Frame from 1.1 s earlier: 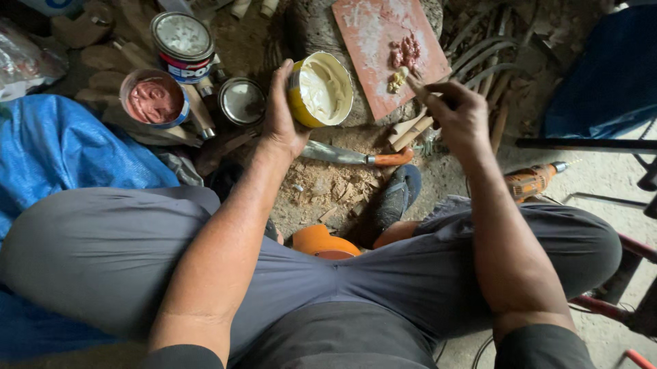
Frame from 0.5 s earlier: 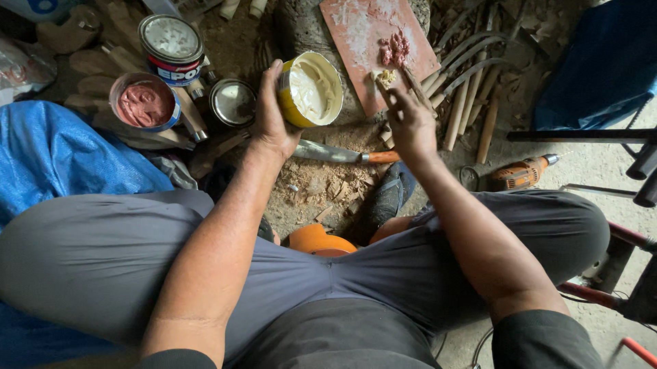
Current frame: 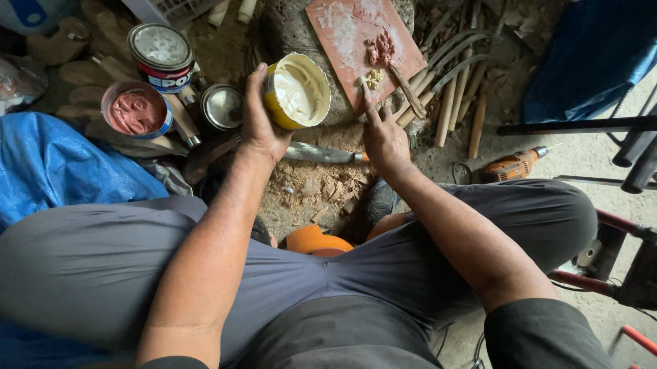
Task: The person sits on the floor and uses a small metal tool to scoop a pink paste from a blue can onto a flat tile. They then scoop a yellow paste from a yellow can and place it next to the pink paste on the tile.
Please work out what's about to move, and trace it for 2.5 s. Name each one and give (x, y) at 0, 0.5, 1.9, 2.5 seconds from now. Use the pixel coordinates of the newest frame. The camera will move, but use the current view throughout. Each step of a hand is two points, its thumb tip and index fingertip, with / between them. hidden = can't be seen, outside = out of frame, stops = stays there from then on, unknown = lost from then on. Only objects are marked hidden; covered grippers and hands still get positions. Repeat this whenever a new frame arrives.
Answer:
yellow can of paste: (298, 92) (300, 93) (323, 119) (310, 116)
small scooping tool: (368, 97) (376, 110) (343, 135) (320, 154)
left hand: (258, 69)/(287, 64) (262, 70)/(295, 61) (310, 90)/(332, 88) (291, 87)/(315, 78)
right hand: (373, 127)/(368, 94) (383, 129)/(382, 109) (373, 152)/(358, 133) (341, 164)/(333, 155)

